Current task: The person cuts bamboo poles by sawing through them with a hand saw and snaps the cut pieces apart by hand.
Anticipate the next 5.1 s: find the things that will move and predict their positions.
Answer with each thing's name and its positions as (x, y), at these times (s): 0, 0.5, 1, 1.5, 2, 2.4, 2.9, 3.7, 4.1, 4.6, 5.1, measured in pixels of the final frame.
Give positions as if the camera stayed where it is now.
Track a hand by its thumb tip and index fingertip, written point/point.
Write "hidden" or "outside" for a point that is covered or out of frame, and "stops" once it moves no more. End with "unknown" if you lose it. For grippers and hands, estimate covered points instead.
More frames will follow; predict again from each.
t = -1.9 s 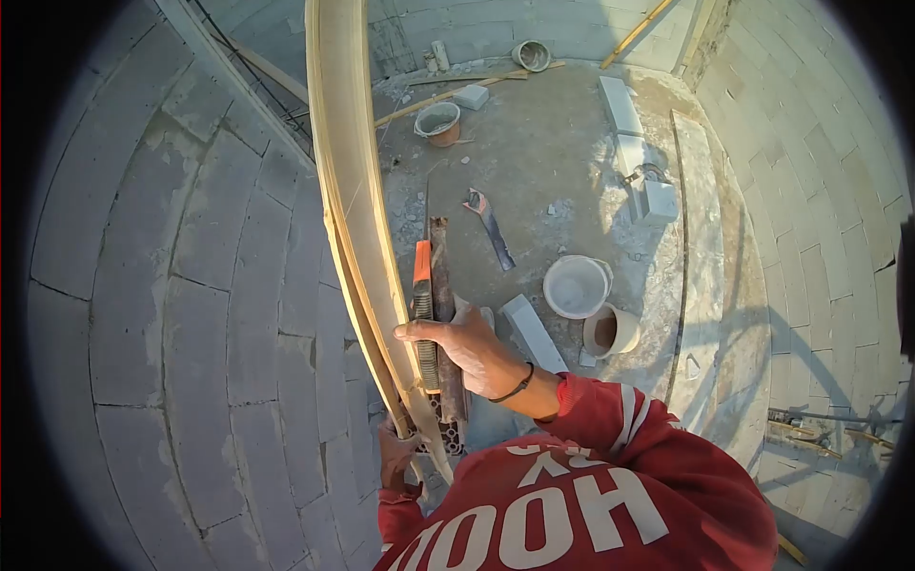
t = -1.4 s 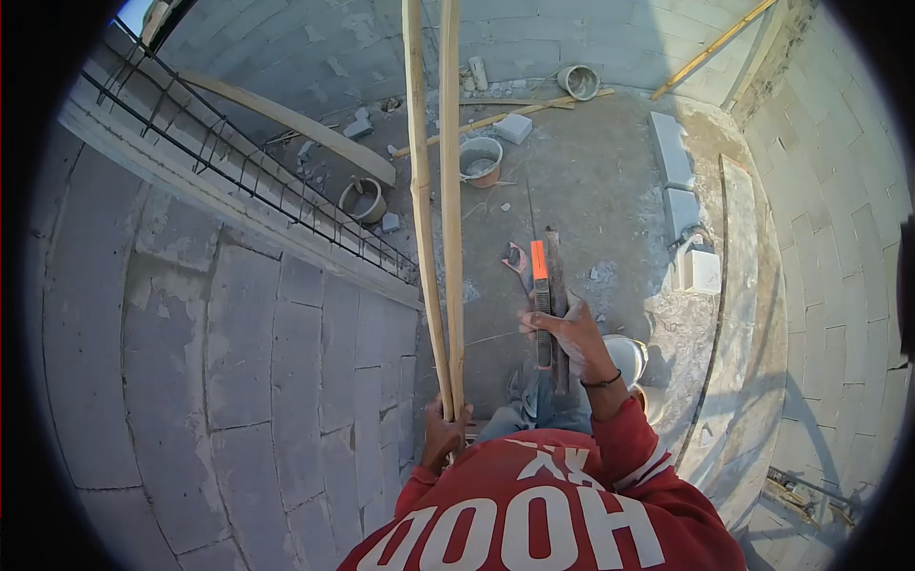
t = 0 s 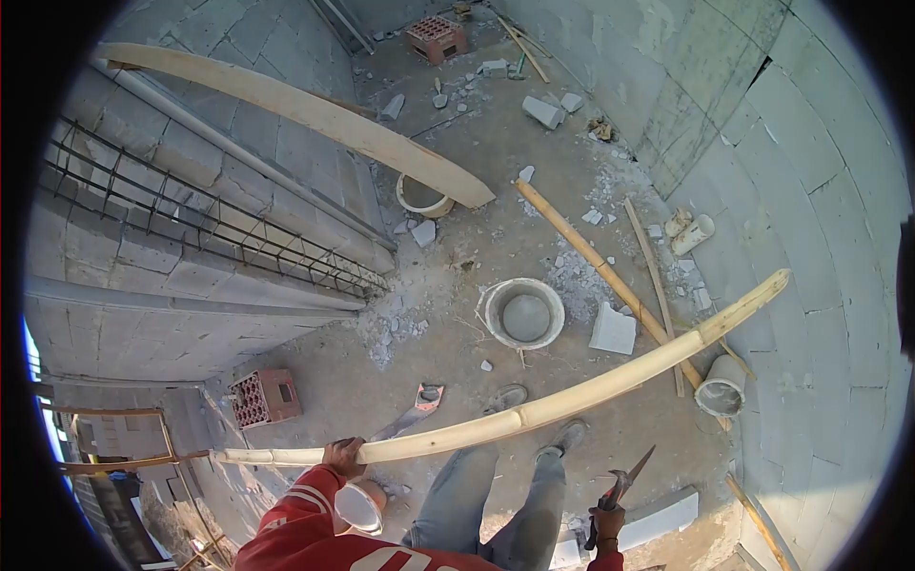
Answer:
long split bamboo pole: (515, 421) (537, 428) (537, 377) (551, 373) (551, 373) (566, 372) (567, 345) (567, 345) (560, 346) (541, 346) (547, 346)
orange-handled pruning saw: (622, 485) (634, 424) (629, 402) (655, 417) (643, 413) (626, 417) (629, 417) (617, 379) (613, 375) (603, 374) (606, 377)
claw hammer: (600, 517) (619, 433) (615, 409) (619, 397) stops
orange cement-stained bucket: (523, 314) (523, 314) (523, 314) (514, 310) (433, 302) (440, 307) stops
left hand: (364, 451)/(361, 439) (427, 426)/(430, 418) (468, 386)/(470, 369) (486, 324)/(485, 324) (420, 321)/(414, 314) (547, 374)/(548, 359) (540, 349)/(544, 345) (594, 353)/(588, 331) (574, 351)/(565, 335) (594, 333)/(580, 335) (601, 336)/(588, 336)
right hand: (590, 502)/(601, 502) (617, 447)/(624, 437) (615, 418)/(627, 410) (648, 436)/(655, 434) (616, 454)/(619, 456) (599, 448)/(602, 450) (609, 433)/(611, 436) (605, 397)/(608, 398) stops

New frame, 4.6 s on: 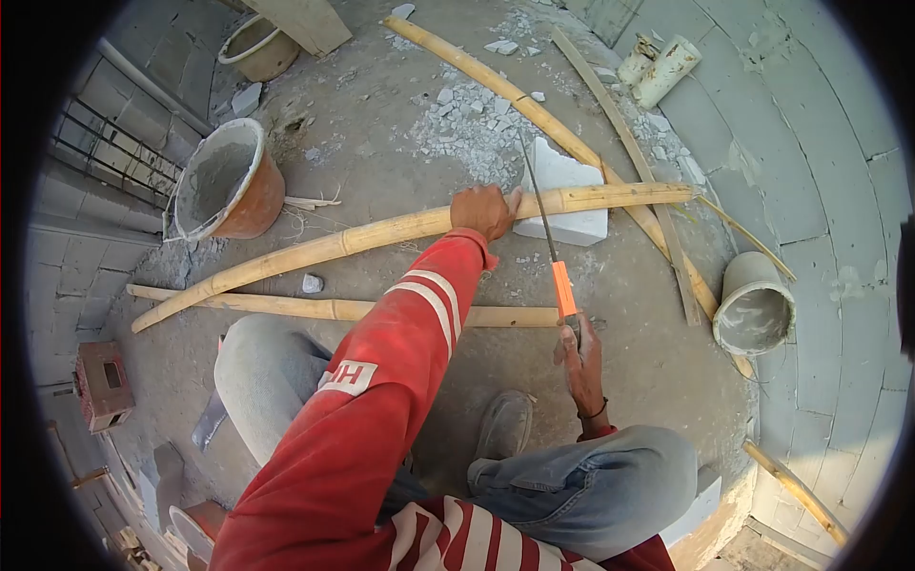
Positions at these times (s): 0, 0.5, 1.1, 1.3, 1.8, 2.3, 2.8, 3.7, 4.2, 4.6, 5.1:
long split bamboo pole: (407, 227) (421, 228) (440, 225) (442, 223) (458, 222) (444, 223) stops
orange-handled pruning saw: (559, 271) (566, 278) (572, 285) (558, 226) (555, 205) (552, 208) (549, 216) (575, 318) (572, 311) (571, 326) (570, 292)
left hand: (521, 188)/(492, 202) (539, 193)/(510, 203) (539, 201)/(504, 205) (538, 199)/(504, 205) (533, 203)/(504, 203) (537, 201)/(505, 208) (531, 193)/(506, 209) (524, 190)/(505, 208) (524, 195)/(506, 214) (523, 188)/(502, 207) (521, 189)/(504, 206)
right hand: (563, 323)/(562, 324) (573, 323)/(566, 327) (579, 332)/(573, 331) (565, 267)/(562, 269) (559, 256)/(558, 255) (557, 247)/(554, 248) (549, 261)/(551, 257) (574, 361)/(571, 364) (575, 355)/(571, 356) (569, 374)/(572, 370) (572, 339)/(568, 337)

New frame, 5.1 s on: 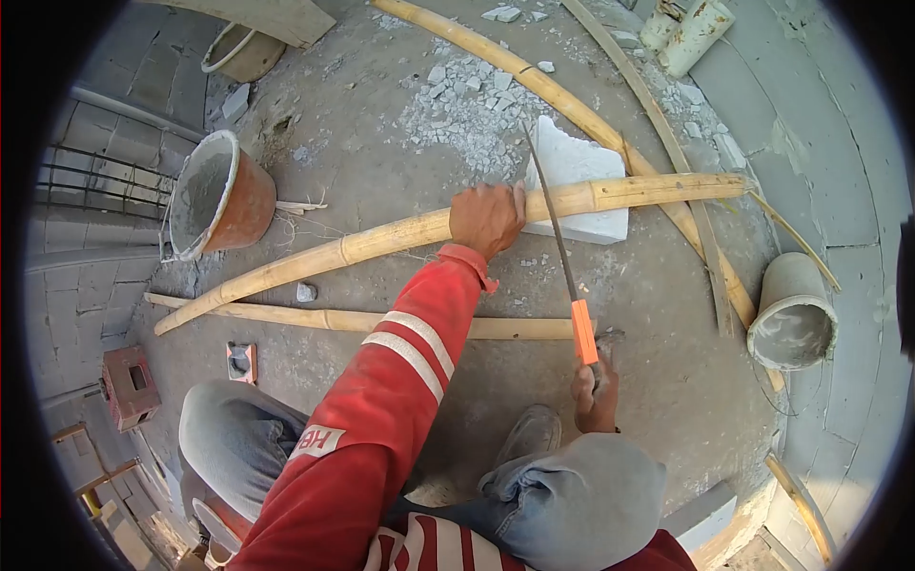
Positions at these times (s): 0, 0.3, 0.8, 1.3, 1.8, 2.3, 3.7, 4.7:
orange-handled pruning saw: (579, 307) (552, 200) (562, 247) (580, 308) (585, 348) (585, 351) (572, 279) (562, 242)
right hand: (576, 365)/(575, 359) (556, 253)/(557, 247) (567, 301)/(568, 292) (576, 362)/(576, 360) (580, 406)/(580, 401) (582, 401)/(580, 396) (573, 335)/(572, 334) (568, 299)/(570, 294)

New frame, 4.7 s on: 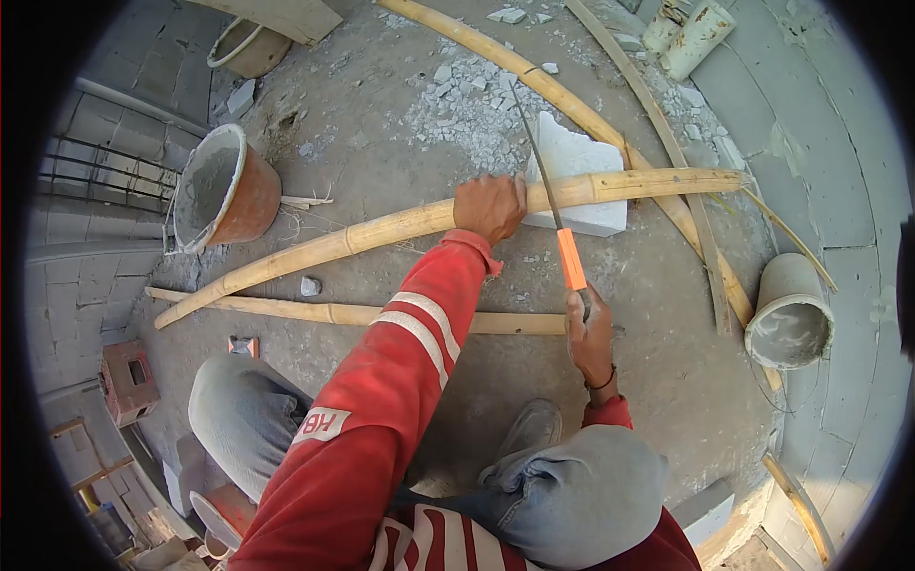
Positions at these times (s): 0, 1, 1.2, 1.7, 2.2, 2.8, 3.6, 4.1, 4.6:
long split bamboo pole: (435, 217) (434, 218) (437, 217) (412, 222) (411, 222) (410, 224) (311, 255) (268, 284) (224, 316)
orange-handled pruning saw: (565, 238) (569, 259) (588, 345) (526, 225) (519, 199) (530, 236) (606, 377) hidden hidden
left hand: (522, 181)/(504, 198) (522, 179)/(505, 195) (518, 182)/(502, 199) (493, 176)/(477, 196) (492, 179)/(478, 197) (496, 182)/(478, 199) (501, 193)/(458, 199) unknown
right hand: (570, 294)/(572, 289) (574, 313)/(571, 311) (589, 390)/(583, 389) (534, 273)/(538, 264) (531, 247)/(534, 248) (540, 291)/(545, 286) (587, 373)/(606, 358) unknown

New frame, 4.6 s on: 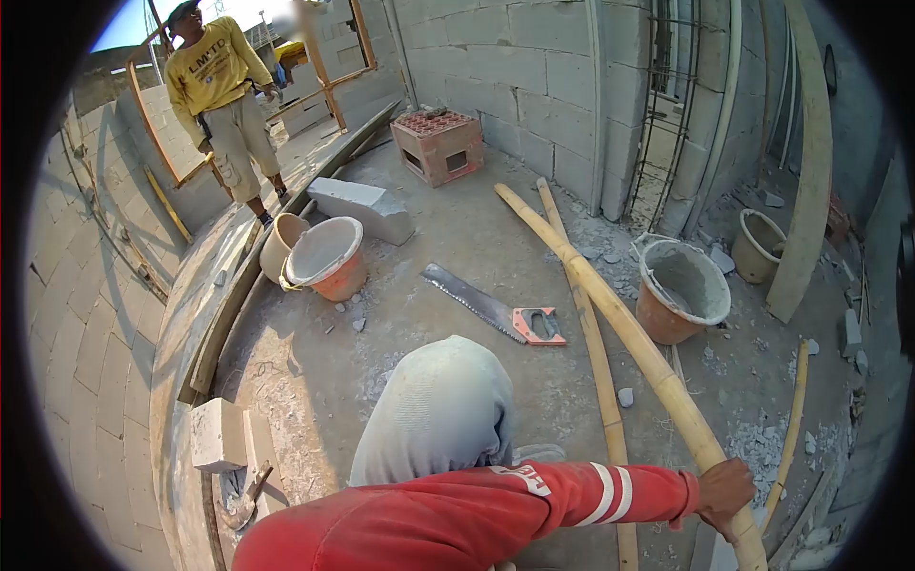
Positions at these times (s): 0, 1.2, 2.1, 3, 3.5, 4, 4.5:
long split bamboo pole: (646, 357) (620, 347) (589, 326) (640, 389) (681, 417) (670, 429) (714, 403)
short bamboo piece: hidden hidden hidden hidden (721, 563) outside outside
left hand: (728, 530)/(729, 496) (679, 507)/(687, 500) (667, 516)/(667, 513) (692, 504)/(694, 503) (706, 491)/(709, 482) (700, 517)/(715, 503) (768, 489)/(762, 476)
right hand: outside/(769, 566) (742, 555)/(774, 525) (717, 397)/(724, 348) (716, 560)/(718, 565) (689, 569)/outside outside outside

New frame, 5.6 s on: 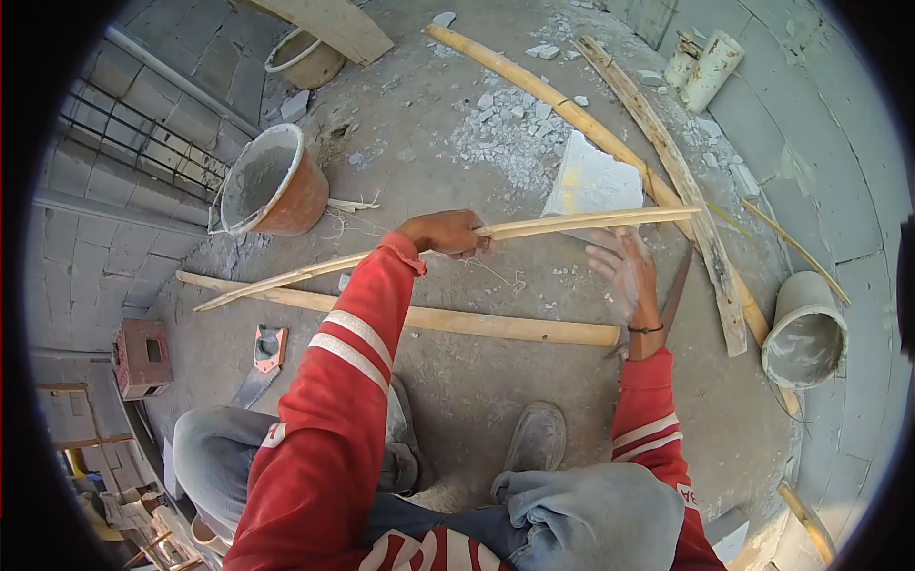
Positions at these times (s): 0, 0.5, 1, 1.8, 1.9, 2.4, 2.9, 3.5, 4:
long split bamboo pole: (450, 238) (447, 227) (511, 192) (470, 212) stops
orange-handled pruning saw: (669, 311) (645, 365) (648, 370) (608, 312) (594, 280) (587, 273) (571, 205) (567, 185) (562, 172)
left hand: (494, 253)/(482, 242) (499, 195)/(476, 212) (521, 163)/(497, 175) (550, 173)/(524, 192) (548, 173)/(522, 192) (554, 180)/(525, 194) stops
right hand: (623, 227)/(612, 229) (615, 393)/(643, 387) (608, 420)/(636, 417) (591, 383)/(603, 373) (588, 346)/(600, 338) (601, 331)/(598, 329) (586, 264)/(593, 260) (583, 239)/(585, 241) (582, 229)/(585, 230)

